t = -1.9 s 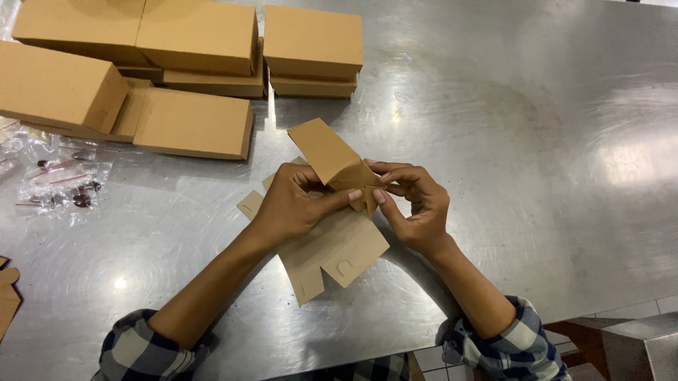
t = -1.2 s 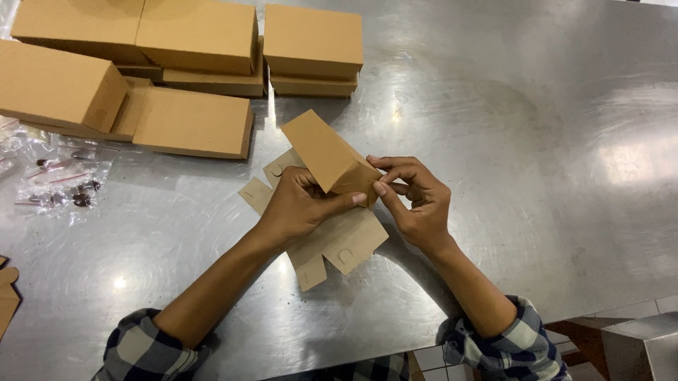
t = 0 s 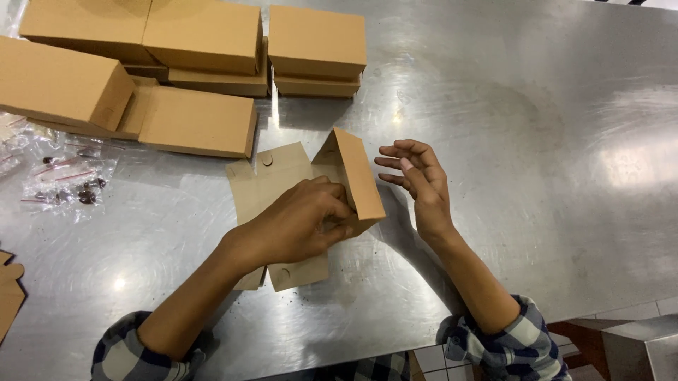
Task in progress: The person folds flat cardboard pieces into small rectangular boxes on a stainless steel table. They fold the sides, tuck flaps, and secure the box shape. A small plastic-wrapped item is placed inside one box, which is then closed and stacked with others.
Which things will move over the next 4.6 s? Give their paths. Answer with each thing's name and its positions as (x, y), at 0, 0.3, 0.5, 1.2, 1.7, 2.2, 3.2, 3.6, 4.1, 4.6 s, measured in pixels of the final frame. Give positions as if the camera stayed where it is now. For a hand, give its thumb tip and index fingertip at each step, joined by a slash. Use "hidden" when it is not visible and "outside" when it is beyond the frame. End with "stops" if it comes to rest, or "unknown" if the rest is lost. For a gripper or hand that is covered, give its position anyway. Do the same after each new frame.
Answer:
folding brown cardboard box: (307, 196) (299, 208) (304, 208) (321, 198) (330, 186) (331, 184) (304, 213) (307, 207) (311, 199) (324, 187)
left hand: (350, 232)/(342, 241) (330, 252)/(331, 264) (329, 255)/(334, 266) (312, 258)/(321, 259) (286, 237)/(300, 226) (293, 233)/(303, 234) (408, 220)/(392, 247) (393, 217)/(384, 251) (371, 195)/(384, 223) (370, 187)/(370, 203)
right hand: (406, 161)/(397, 146) (406, 155)/(391, 143) (385, 169)/(372, 155) (376, 196)/(367, 171) (390, 164)/(389, 158) (395, 175)/(416, 177) (373, 223)/(370, 204) (380, 209)/(372, 187) (382, 199)/(377, 195) (393, 184)/(391, 167)

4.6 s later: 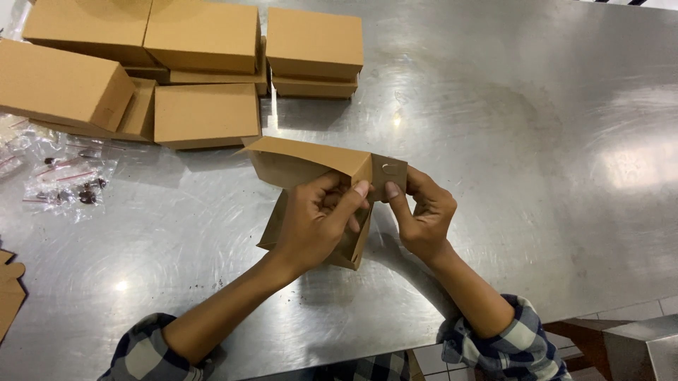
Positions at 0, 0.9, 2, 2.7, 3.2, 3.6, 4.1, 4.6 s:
left hand: (367, 184)/(367, 201) (362, 190)/(358, 187) (389, 207)/(375, 187) (385, 208)/(375, 201) (381, 204)/(375, 199) (380, 205)/(376, 199) (376, 205)/(370, 196) (375, 203)/(376, 200)
right hand: (390, 182)/(388, 165) (402, 178)/(398, 167) (392, 187)/(388, 182) (389, 183)/(386, 179) (382, 187)/(384, 186) (382, 187)/(384, 187) (384, 190)/(381, 182) (382, 194)/(381, 190)

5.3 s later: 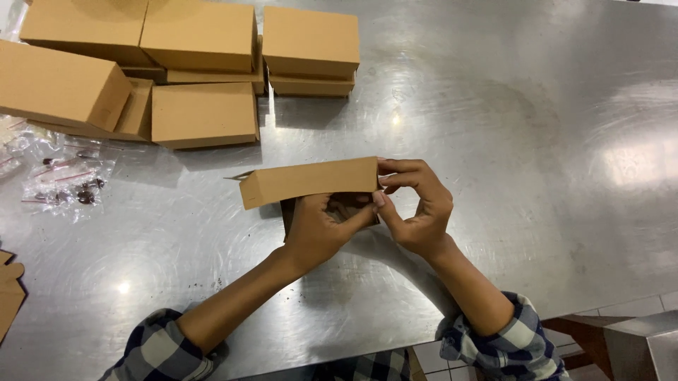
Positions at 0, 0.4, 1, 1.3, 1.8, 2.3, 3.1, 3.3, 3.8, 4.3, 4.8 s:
folding brown cardboard box: (316, 188) (320, 175) (367, 167) (383, 170) (376, 180) (370, 172) (400, 160) (401, 159) (400, 165) (400, 166) (396, 160)
left hand: (389, 217)/(377, 186) (380, 232)/(385, 186) (370, 199)/(366, 187) (343, 170)/(339, 150) (327, 153)/(316, 127) (316, 154)/(313, 149) (353, 184)/(349, 183) stops
right hand: (374, 189)/(380, 183) (384, 177)/(390, 160) (424, 147)/(425, 151) (433, 147)/(436, 150) (434, 144)/(435, 147) (422, 147)/(445, 130) (387, 182)/(385, 177) (385, 179)/(386, 173) (374, 184)/(372, 184) (366, 186)/(370, 185) (380, 194)/(380, 177)

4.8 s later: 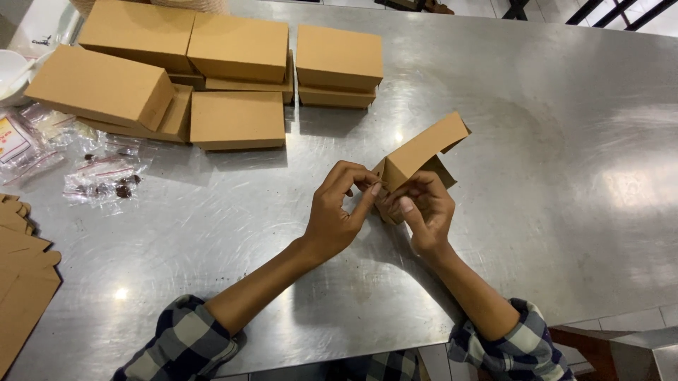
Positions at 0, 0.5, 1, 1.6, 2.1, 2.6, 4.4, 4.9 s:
folding brown cardboard box: (418, 164) (418, 168) (417, 171) (418, 170) (417, 171) (415, 172) (376, 175) (367, 171)
left hand: (378, 185)/(379, 182) (380, 188)/(381, 185) (375, 189)/(377, 187) (378, 188)/(377, 186) (376, 189)/(377, 187) (379, 190)/(376, 189) (335, 150)/(341, 141) (322, 147)/(326, 146)
right hand: (403, 195)/(402, 180) (396, 192)/(395, 186) (382, 194)/(386, 196) (383, 191)/(386, 191) stops

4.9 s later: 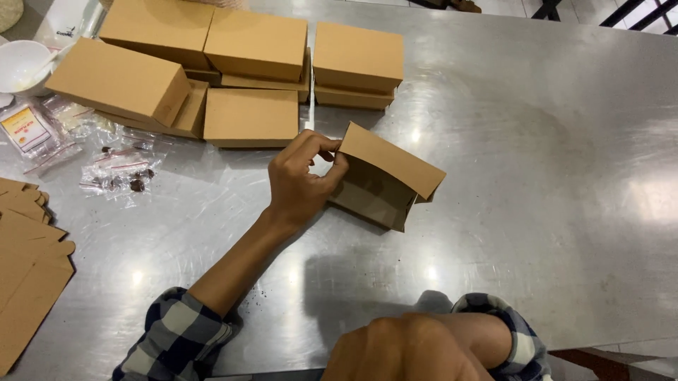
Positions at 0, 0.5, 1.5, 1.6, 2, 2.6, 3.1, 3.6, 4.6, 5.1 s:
folding brown cardboard box: (381, 178) (378, 183) (376, 179) (375, 180) (373, 181) (361, 187) (362, 186) (361, 186) (359, 186) (349, 191)
left hand: (336, 151)/(340, 150) (339, 153)/(342, 150) (337, 148)/(343, 143) (338, 149)/(341, 145) (338, 148)/(333, 143) (333, 150)/(337, 133) (332, 148)/(336, 131) (330, 147)/(336, 129) (324, 146)/(334, 129) (301, 165)/(303, 144)

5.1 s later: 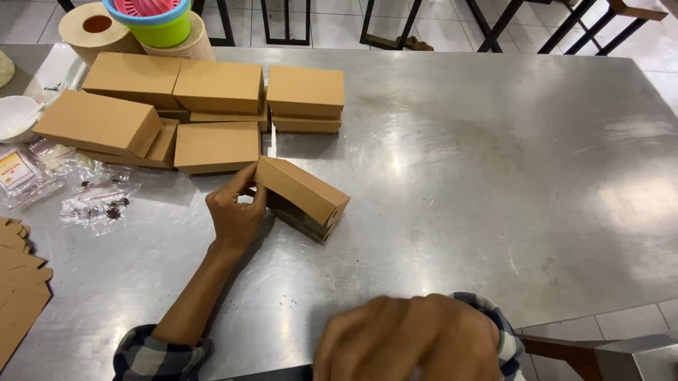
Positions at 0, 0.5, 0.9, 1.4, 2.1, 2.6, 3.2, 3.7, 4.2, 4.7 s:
folding brown cardboard box: (302, 198) (307, 198) (308, 194) (333, 190) (232, 241) (90, 285) (84, 272) (133, 251) (117, 244) (81, 257)
small clear plastic packet with dark item: hidden hidden hidden hidden hidden (85, 204) (115, 196) (88, 217) (94, 289) (84, 296)
left hand: (258, 178)/(257, 160) (268, 190)/(270, 175) (280, 192)/(278, 168) (293, 226)/(289, 166) (189, 288)/(194, 221) (70, 342)/(17, 309) (68, 327)/(5, 294) (105, 293)/(51, 244) (78, 295)/(35, 244) (42, 301)/(7, 252)
right hand: outside (358, 194)/(359, 197) (324, 221)/(325, 180) (395, 170)/(367, 162) (273, 177)/(274, 200) (106, 205)/(103, 200) (104, 195)/(102, 193) (89, 208)/(83, 205) (98, 267)/(96, 268) (4, 155)/outside

